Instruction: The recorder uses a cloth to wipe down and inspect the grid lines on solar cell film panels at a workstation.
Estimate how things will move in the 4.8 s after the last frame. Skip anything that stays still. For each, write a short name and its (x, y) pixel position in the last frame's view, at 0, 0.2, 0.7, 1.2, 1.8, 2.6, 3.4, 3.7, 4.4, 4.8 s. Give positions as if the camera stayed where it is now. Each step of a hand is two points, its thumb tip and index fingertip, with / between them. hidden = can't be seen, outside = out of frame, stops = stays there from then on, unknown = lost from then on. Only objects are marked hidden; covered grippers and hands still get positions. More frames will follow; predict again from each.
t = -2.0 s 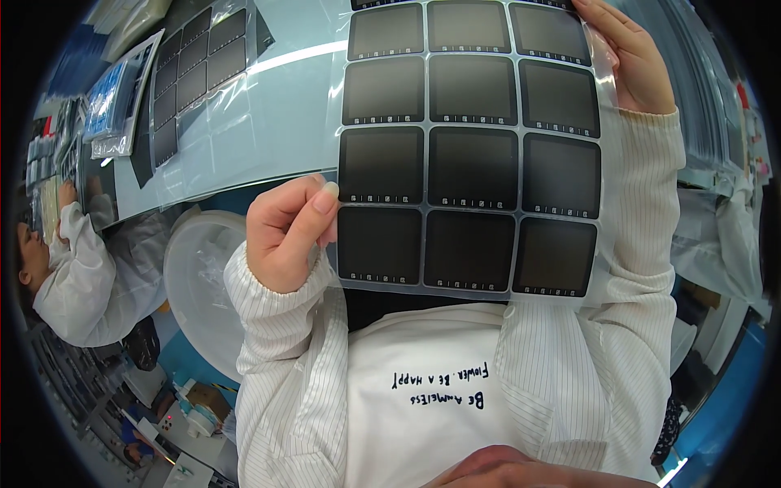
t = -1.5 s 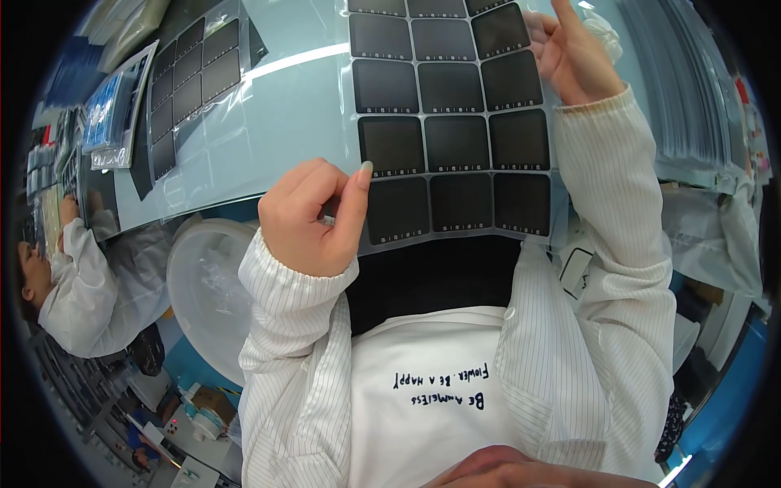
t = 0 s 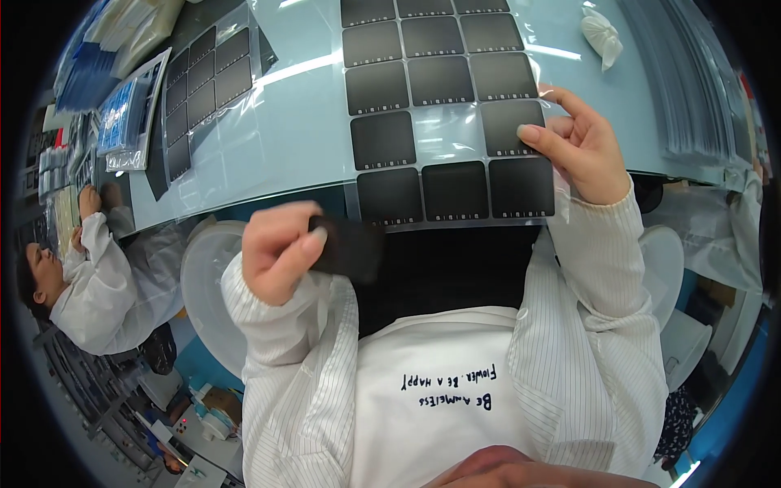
clear film sheet with a full grid of dark panels: (441, 88) (446, 97) (441, 142) (441, 164) (432, 169) (445, 156) (461, 242) (444, 261) (487, 290) (475, 282)
dark square film panel: (345, 248) (305, 245) hidden hidden hidden hidden hidden hidden hidden hidden
dark square film panel: hidden (377, 11) (381, 40) (376, 61) (364, 66) (349, 103) (355, 194) (325, 186) (411, 236) (377, 263)
dark square film panel: hidden (436, 8) (442, 41) (439, 60) (427, 61) (419, 81) (433, 172) (425, 186) (440, 222) (391, 257)
dark square film panel: hidden (492, 8) (502, 46) (499, 60) (490, 60) (508, 68) (525, 153) (525, 183) (509, 227) (534, 201)
left hand: (317, 232)/(300, 252) (284, 239)/(282, 249) (285, 206)/(282, 193) (288, 223)/(301, 213) (325, 113)/(325, 85) (327, 73)/(321, 47) (374, 199)/(406, 134) (347, 177)/(374, 136) (472, 283)/(448, 133) (436, 307)/(434, 207)
right hand: (526, 132)/(529, 95) (530, 151)/(534, 108) (512, 222)/(520, 167) (512, 246)/(516, 194) (500, 249)/(501, 187) (527, 126)/(500, 97) (548, 216)/(518, 167) (535, 248)/(507, 197) (507, 291)/(492, 217) (495, 300)/(477, 244)

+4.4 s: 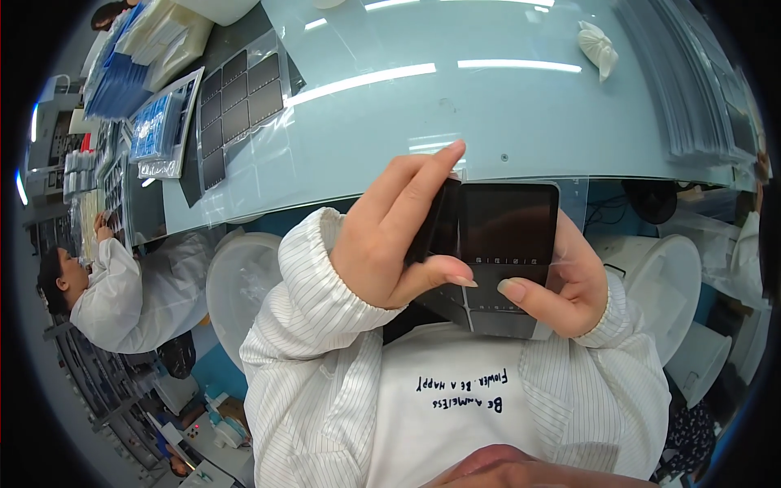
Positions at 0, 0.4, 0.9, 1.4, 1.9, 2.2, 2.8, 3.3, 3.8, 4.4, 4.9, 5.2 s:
clear film sheet with a full grid of dark panels: (491, 281) (484, 274) (478, 228) (481, 224) (428, 252) (420, 257) (415, 251) (399, 230) (402, 272) (483, 251) (474, 256) (460, 227)
dark square film panel: (422, 232) (393, 256) (284, 275) hidden hidden hidden hidden hidden hidden hidden hidden hidden
dark square film panel: (447, 220) (405, 250) (286, 277) hidden hidden hidden hidden hidden hidden hidden hidden hidden
dark square film panel: (509, 224) (530, 200) (555, 170) (565, 147) (502, 175) (498, 177) (484, 164) (470, 262) hidden hidden hidden hidden
left hand: (476, 275)/(451, 144) (444, 294)/(442, 208) (280, 255)/(303, 255) (314, 222)/(312, 211) (325, 244)/(349, 219) (322, 238)/(343, 218) (318, 241)/(327, 190) (461, 314)/(452, 236) (263, 288)/(263, 255) (219, 228)/(224, 221) (380, 257)/(394, 215) (364, 268)/(374, 213)
right hand: (510, 284)/(493, 217) (500, 294)/(481, 240) (559, 223)/(535, 150) (576, 206)/(540, 135) (519, 211)/(507, 206) (525, 216)/(535, 239) (505, 239)/(497, 219) (460, 317)/(447, 288) (463, 330)/(417, 292) (535, 288)/(521, 190) (509, 301)/(504, 208) (555, 183)/(537, 128)

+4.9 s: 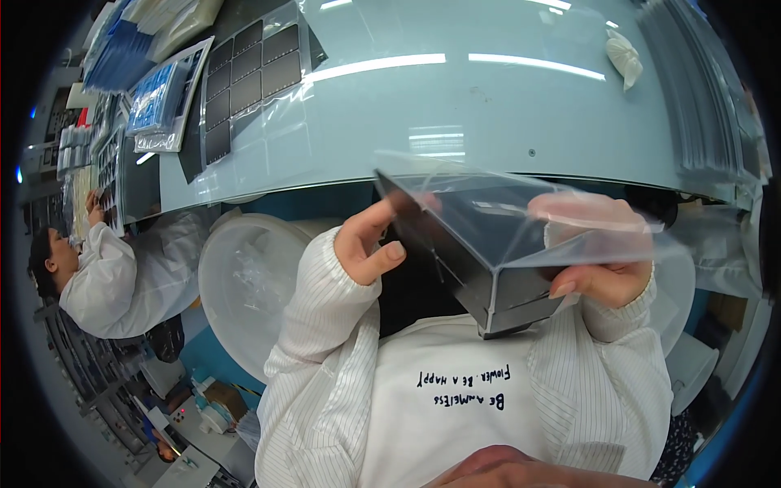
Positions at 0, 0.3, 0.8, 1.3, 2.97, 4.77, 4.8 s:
clear film sheet with a full grid of dark panels: (494, 250) (483, 219) (479, 217) (472, 215) (469, 106) stops
clear film sheet partly filled with dark panels: (249, 94) (249, 94) (249, 94) (249, 94) (249, 94) (231, 161) (231, 157)
dark square film panel: (217, 143) (217, 143) (217, 143) (217, 143) (217, 143) (224, 206) (225, 206)
left hand: (398, 246)/(411, 202) (381, 257)/(394, 199) (380, 254)/(375, 165) (380, 237)/(367, 138) (237, 157)/(192, 150) (257, 235)/(262, 223) (256, 232)/(256, 212)
right hand: (542, 298)/(541, 204) (586, 184)/(569, 128) (589, 169)/(565, 135) (581, 141)/(546, 121) (568, 109)/(554, 77) (263, 224)/(225, 197) (262, 219)/(226, 194)

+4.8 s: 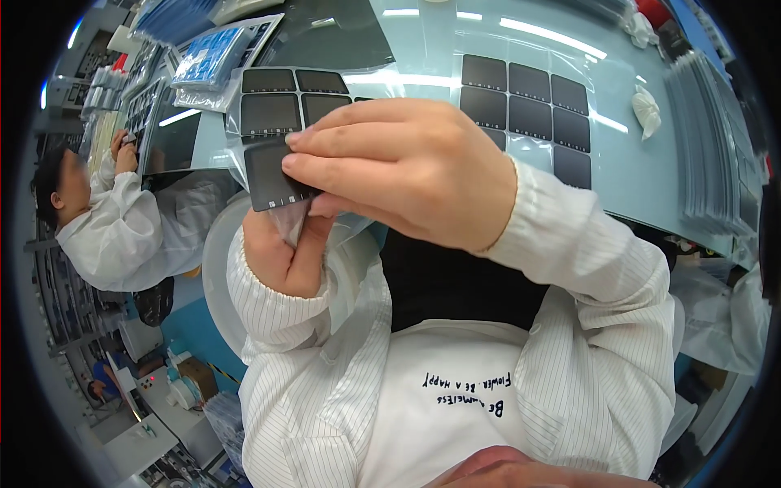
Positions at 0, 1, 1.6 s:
clear film sheet partly filled with dark panels: (293, 129) (311, 145) (296, 154)
dark square film panel: (281, 173) (529, 170) (524, 148)
left hand: (312, 205)/(317, 186) (221, 181)/(256, 190) (226, 184)/(239, 205)
right hand: (337, 191)/(312, 156) (552, 191)/(552, 172) (544, 177)/(545, 157)

